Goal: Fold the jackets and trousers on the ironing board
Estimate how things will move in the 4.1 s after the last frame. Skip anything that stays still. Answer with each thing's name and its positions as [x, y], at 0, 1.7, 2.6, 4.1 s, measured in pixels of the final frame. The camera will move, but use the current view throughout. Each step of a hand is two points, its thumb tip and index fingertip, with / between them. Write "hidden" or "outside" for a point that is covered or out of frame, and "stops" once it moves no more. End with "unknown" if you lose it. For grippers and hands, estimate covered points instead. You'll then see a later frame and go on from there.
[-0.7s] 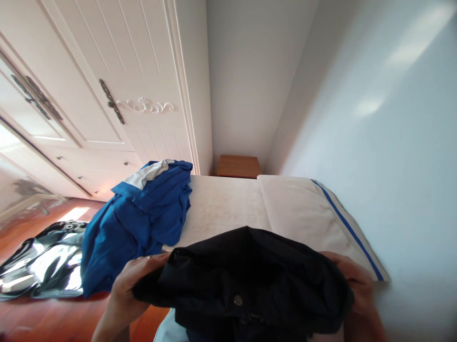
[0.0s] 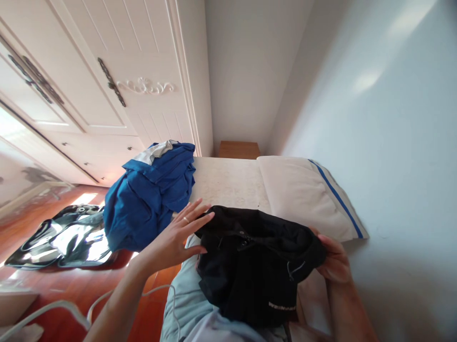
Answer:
black jacket with white logo: [253, 268] [244, 279] [243, 285] [238, 280]
left hand: [204, 245]/[212, 214] [191, 253]/[192, 254] [210, 231]/[197, 244] [201, 237]/[203, 244]
right hand: [313, 253]/[316, 237] [318, 271]/[315, 278] [318, 321]/[292, 272] [267, 243]/[257, 234]

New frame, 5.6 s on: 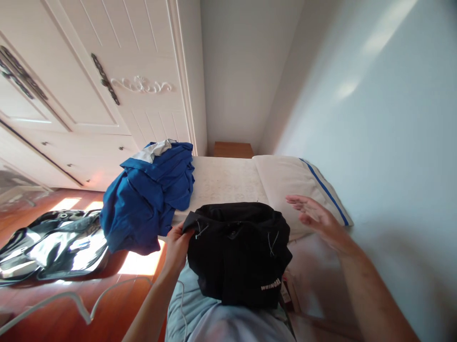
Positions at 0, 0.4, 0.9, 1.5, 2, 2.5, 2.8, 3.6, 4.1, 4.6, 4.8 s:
black jacket with white logo: [239, 256] [234, 253] [239, 257] [246, 264] [241, 264] [240, 260] [243, 266] [239, 270] [236, 265] [244, 268] [246, 287]
left hand: [197, 230]/[198, 225] [197, 225]/[197, 219] [193, 225]/[190, 209] [196, 231]/[196, 225] [190, 209]/[187, 214] [194, 218]/[195, 204] [197, 254]/[200, 217] [202, 251]/[200, 231] [190, 245]/[189, 234] [180, 241]/[175, 222] [198, 247]/[200, 231]
right hand: [294, 218]/[287, 201] [270, 237]/[268, 223] [280, 225]/[282, 222] [283, 225]/[281, 218] [290, 230]/[277, 224] [281, 229]/[283, 226] [285, 226]/[288, 225] [275, 251]/[271, 245] [272, 256]/[265, 240] [304, 273]/[299, 264] [305, 248]/[304, 245]

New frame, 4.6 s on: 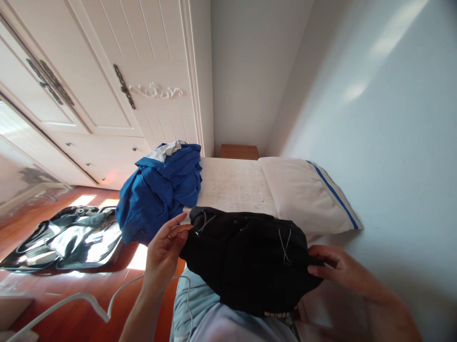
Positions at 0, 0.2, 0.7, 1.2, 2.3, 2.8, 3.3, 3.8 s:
black jacket with white logo: [248, 261] [251, 276] [251, 269] [250, 278] [230, 270] [236, 262] [233, 264] [240, 271]
left hand: [189, 231]/[185, 215] [206, 237]/[207, 224] [203, 253]/[205, 239] [222, 257]/[221, 262] [199, 275]/[195, 223] [237, 217]/[225, 227] [239, 224]/[220, 239] [197, 243]/[207, 217]
right hand: [308, 270]/[304, 262] [309, 243]/[308, 242] [242, 212]/[246, 222] [235, 213]/[235, 234] [263, 222]/[257, 226] [269, 230]/[273, 223] [270, 249]/[267, 248] [297, 282]/[289, 281]

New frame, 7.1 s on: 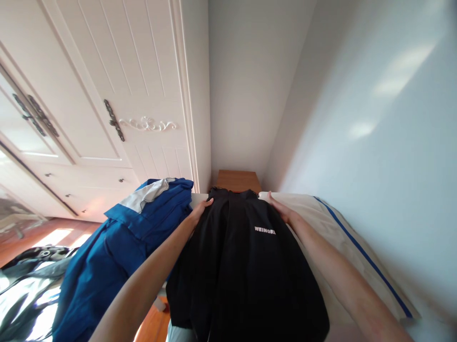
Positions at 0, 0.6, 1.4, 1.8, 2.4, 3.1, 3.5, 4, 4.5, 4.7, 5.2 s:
black jacket with white logo: [241, 266] [243, 277] [251, 302] [256, 292] [263, 277] [254, 283] [254, 283] [258, 292] [269, 341] outside outside
right hand: [260, 200]/[259, 211] [282, 213]/[284, 211] outside unknown

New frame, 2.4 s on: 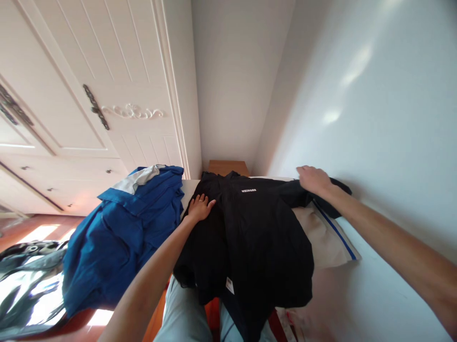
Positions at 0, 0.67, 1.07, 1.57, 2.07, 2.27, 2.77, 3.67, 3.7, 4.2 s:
black jacket with white logo: [245, 242] [237, 246] [237, 246] [240, 252] [245, 277] [244, 278] [247, 291] stops
left hand: [214, 201]/[209, 198] [186, 237]/[191, 231] [205, 305]/[200, 303] [236, 310]/[237, 314] [251, 339]/outside outside outside outside outside outside
right hand: [299, 180]/[295, 176] [233, 227]/[229, 214] [232, 274]/[229, 247] outside/[265, 341] outside/[260, 335] [273, 336]/[266, 320] outside/[275, 324] outside/[266, 339] outside/[265, 339] outside

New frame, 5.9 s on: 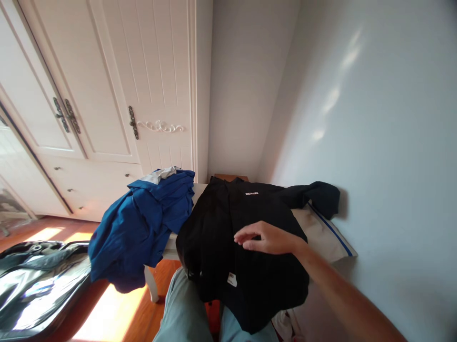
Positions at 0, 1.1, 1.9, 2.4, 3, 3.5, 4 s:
black jacket with white logo: [241, 249] [233, 221] [235, 223] [237, 220] [235, 215] [234, 211] [233, 205]
left hand: [260, 293]/[269, 311] [226, 183]/[225, 183] [221, 182]/[224, 180] [225, 178]/[225, 180] [226, 173]/[225, 176] [227, 173]/[226, 171] [226, 173]/[224, 171]
right hand: [244, 248]/[233, 241] [229, 184]/[224, 182] [227, 182]/[223, 178] [234, 175]/[235, 174] [230, 175]/[229, 174] stops

